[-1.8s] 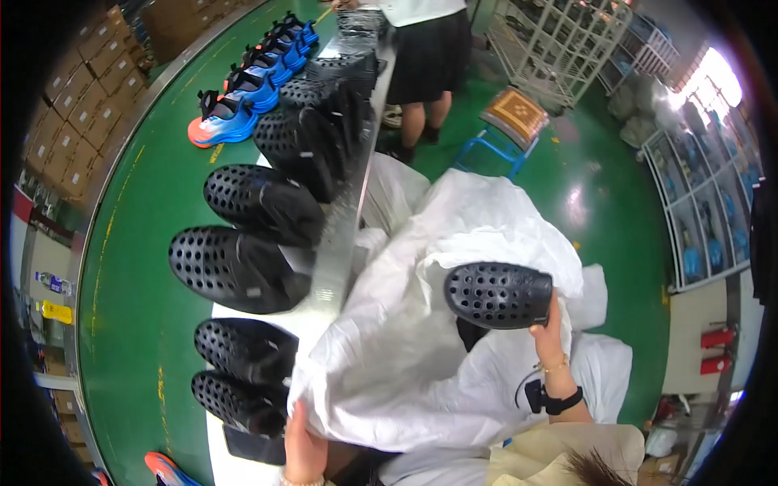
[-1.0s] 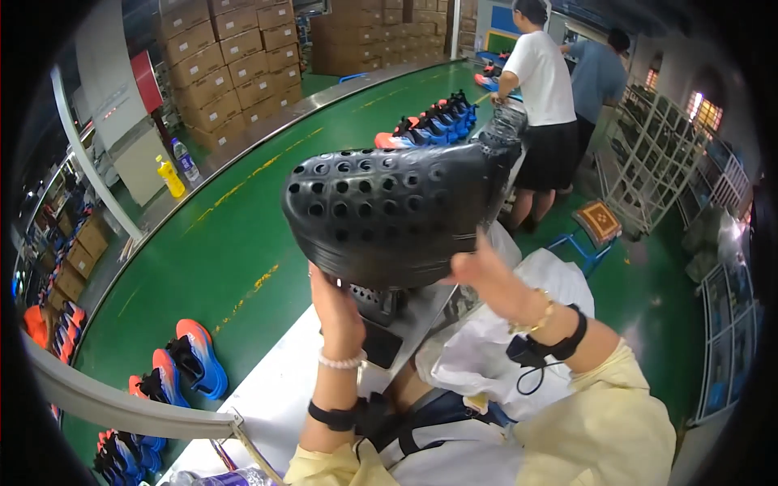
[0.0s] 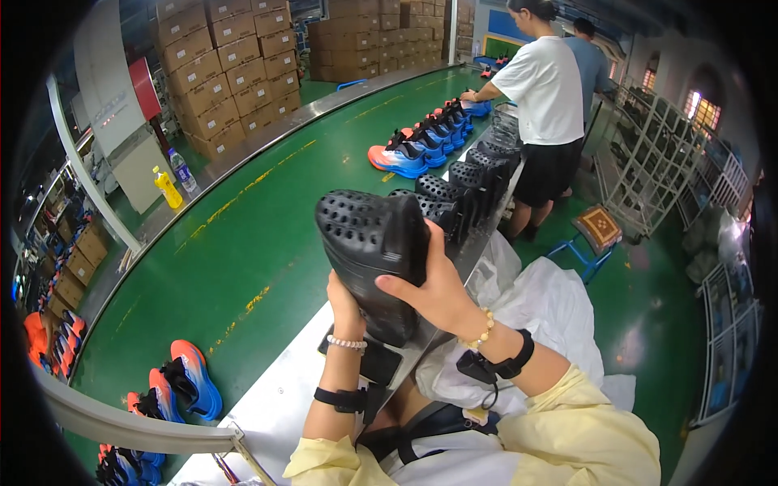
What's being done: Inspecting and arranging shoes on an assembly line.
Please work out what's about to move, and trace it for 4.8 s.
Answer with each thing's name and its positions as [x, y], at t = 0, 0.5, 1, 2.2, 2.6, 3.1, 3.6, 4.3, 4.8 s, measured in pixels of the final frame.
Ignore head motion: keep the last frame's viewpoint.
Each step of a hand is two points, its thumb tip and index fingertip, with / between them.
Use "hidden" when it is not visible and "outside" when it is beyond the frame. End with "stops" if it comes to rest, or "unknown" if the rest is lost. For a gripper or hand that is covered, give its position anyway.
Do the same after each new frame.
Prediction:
large white sack: [535, 328] [535, 328] [535, 328] [568, 321] [543, 339] [557, 350] [573, 336] [581, 305] [584, 316]
left hand: [331, 266]/[348, 256] [351, 303]/[346, 285] [382, 317]/[347, 295] [563, 237]/[552, 240] [596, 339]/[607, 327] [546, 441]/[538, 439] [538, 434]/[523, 432] [544, 423]/[535, 421] [534, 434]/[523, 426]
right hand: [380, 281]/[417, 218] [382, 269]/[399, 210] [481, 258]/[476, 238] [539, 350]/[540, 348] [561, 429]/[562, 428] [526, 401]/[523, 399] [560, 384]/[553, 392] [545, 380]/[553, 369] [540, 389]/[548, 383]

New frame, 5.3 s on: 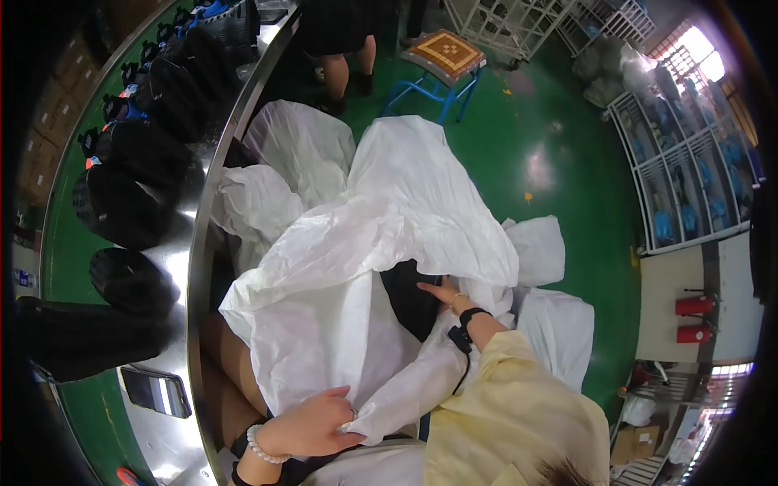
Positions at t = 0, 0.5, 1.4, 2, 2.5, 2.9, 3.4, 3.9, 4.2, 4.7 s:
stack of black perforated shoe inserts: [411, 298] [410, 296] [425, 298] [416, 295] [415, 293] [411, 291] [456, 263] [355, 367] hidden [91, 221]
large white sack: [377, 261] [382, 259] [420, 187] stops
left hand: [365, 440]/[344, 431] [375, 399]/[354, 386] [409, 306]/[411, 301] [403, 321]/[402, 315] [407, 295]/[396, 290] [398, 290]/[389, 288] [463, 300]/[442, 260] [249, 348]/[237, 330] [161, 346]/[177, 304] [154, 330]/[161, 302]
right hand: [419, 286]/[440, 272] [405, 316]/[430, 281] [429, 308]/[431, 295] [440, 297]/[440, 286] [453, 273]/[449, 263] [466, 255]/[460, 246] [503, 246]/[490, 234] [697, 349]/[722, 268] unknown

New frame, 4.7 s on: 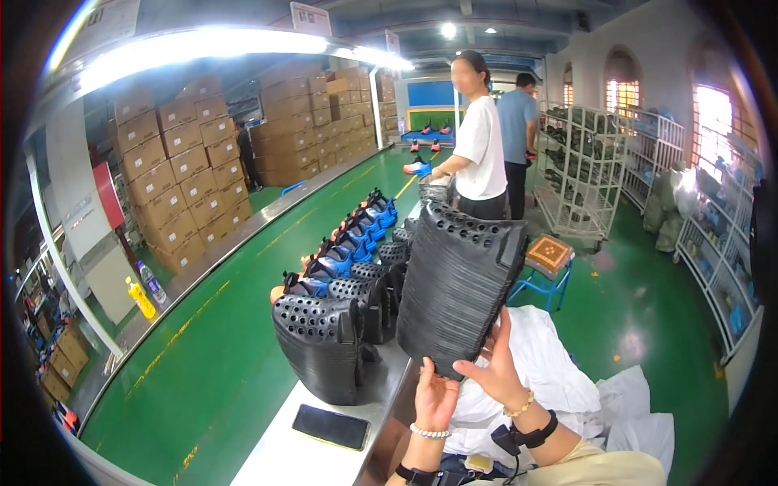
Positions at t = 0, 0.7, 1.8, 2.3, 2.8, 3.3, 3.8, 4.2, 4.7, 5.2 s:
stack of black perforated shoe inserts: [456, 289] [432, 251] [331, 317] stops
large white sack: [529, 377] [529, 377] [529, 377] [529, 377] [529, 377] [520, 381] [517, 384] [534, 378] [526, 359] [538, 379]
left hand: [425, 358]/[436, 346] [358, 312]/[342, 295] [296, 309]/[291, 291] [314, 332]/[293, 306] [473, 410]/[465, 383] [454, 423]/[446, 422] [479, 436]/[471, 432] [501, 441]/[492, 431] [474, 368]/[478, 366] [510, 355]/[512, 357]
right hand: [458, 365]/[496, 308] [430, 321]/[462, 276] [298, 279]/[303, 267] [401, 331]/[402, 321] [528, 422]/[534, 438] [510, 431]/[512, 426] [519, 469]/[522, 467] [543, 469]/[547, 471] [542, 424]/[530, 432] [591, 327]/[591, 323]

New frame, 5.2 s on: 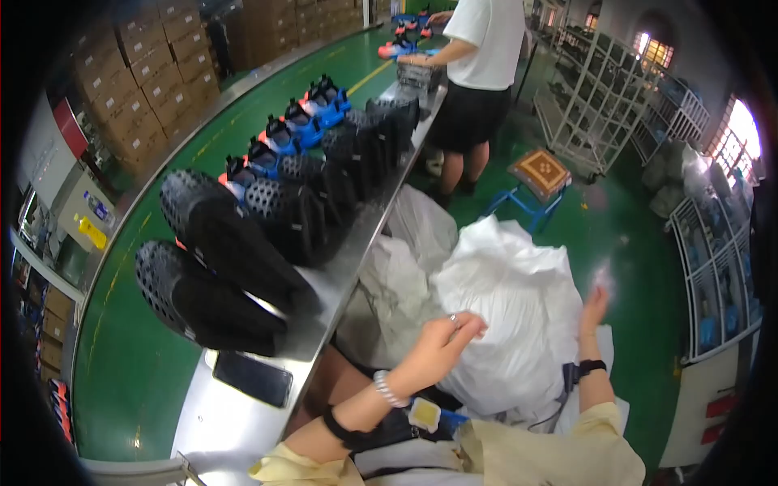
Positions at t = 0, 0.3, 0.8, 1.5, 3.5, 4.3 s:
stack of black perforated shoe inserts: [201, 301] [201, 301] [186, 297] [186, 277] hidden [171, 310]
large white sack: [504, 316] [511, 303] [504, 278] stops
small stack of black shoe inserts: hidden hidden hidden [134, 171] [383, 105] [387, 97]
blue and coral sneaker: hidden hidden hidden [108, 285] hidden [159, 273]
left hand: [476, 330]/[478, 329] [387, 443]/[394, 430] [198, 345]/[138, 305] [194, 302]/[144, 290] [128, 344]/[125, 334] [170, 283]/[164, 269]
right hand: [580, 284]/[581, 279] [497, 341]/[496, 332] [209, 264]/[233, 182] [145, 201]/[174, 145] [394, 107]/[399, 108] [402, 92]/[418, 83]

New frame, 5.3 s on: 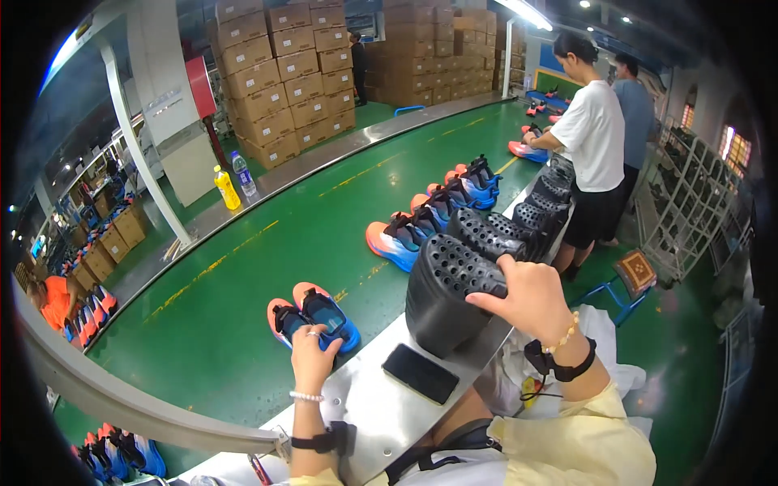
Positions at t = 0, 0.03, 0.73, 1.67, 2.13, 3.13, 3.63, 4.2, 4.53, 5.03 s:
blue and coral sneaker: [288, 323] [290, 322] [291, 340] [277, 341] [275, 348] [273, 362] [267, 366] [270, 354] [228, 382] [228, 382]
blue and coral sneaker: [326, 316] [328, 315] [302, 328] [302, 328] [302, 328] [302, 328] [302, 328] [302, 328] [290, 344] [289, 342]
black perforated shoe insert: [464, 267] [468, 267] [309, 357] [285, 339] [275, 345] hidden hidden hidden hidden hidden
black perforated shoe insert: hidden hidden hidden hidden hidden [481, 227] [484, 228] [513, 190] [325, 344] [290, 331]
left hand: [340, 343]/[323, 331] [338, 346]/[319, 329] [326, 361]/[288, 352] [316, 368]/[300, 362] [311, 374]/[299, 372] [281, 368]/[261, 350] [272, 372]/[255, 364] [267, 366]/[252, 352] [312, 369]/[292, 358] [318, 360]/[304, 354]
right hand: [473, 298]/[513, 278] [476, 298]/[516, 278] [307, 345]/[330, 331] [289, 348]/[296, 346] [282, 351]/[288, 344] [507, 226]/[513, 217] [494, 242]/[513, 230] [524, 238]/[525, 194] [329, 352]/[348, 338] [285, 325]/[306, 310]

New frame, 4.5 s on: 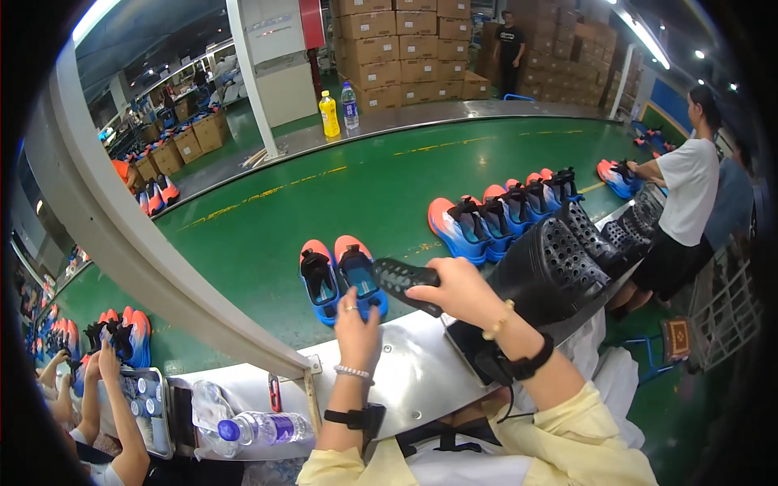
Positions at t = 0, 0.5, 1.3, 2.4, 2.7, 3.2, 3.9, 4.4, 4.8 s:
blue and coral sneaker: [360, 277] [355, 275] [342, 272] [302, 286] stops
blue and coral sneaker: [457, 231] [457, 231] [457, 231] [457, 231] [457, 231] [408, 250] [372, 272] [366, 265] [368, 266]
black perforated shoe insert: [407, 284] [367, 263] [349, 266] hidden hidden hidden hidden hidden hidden
black perforated shoe insert: hidden hidden hidden [541, 259] [541, 259] [546, 254] [386, 271] [377, 257] [369, 261]
left hand: [372, 308]/[356, 291] [380, 301]/[368, 291] [372, 304]/[358, 292] [333, 306]/[320, 295] [397, 290]/[387, 264] [425, 272]/[414, 266] [394, 300]/[363, 281] [393, 299]/[381, 287] [386, 303]/[376, 296]
right hand: [411, 293]/[431, 286] [366, 255]/[391, 248] [355, 279]/[359, 275] [325, 304]/[330, 294] [556, 278]/[578, 266] [557, 284]/[594, 279] [379, 270]/[398, 257] [373, 262]/[377, 264] [364, 268]/[381, 262]

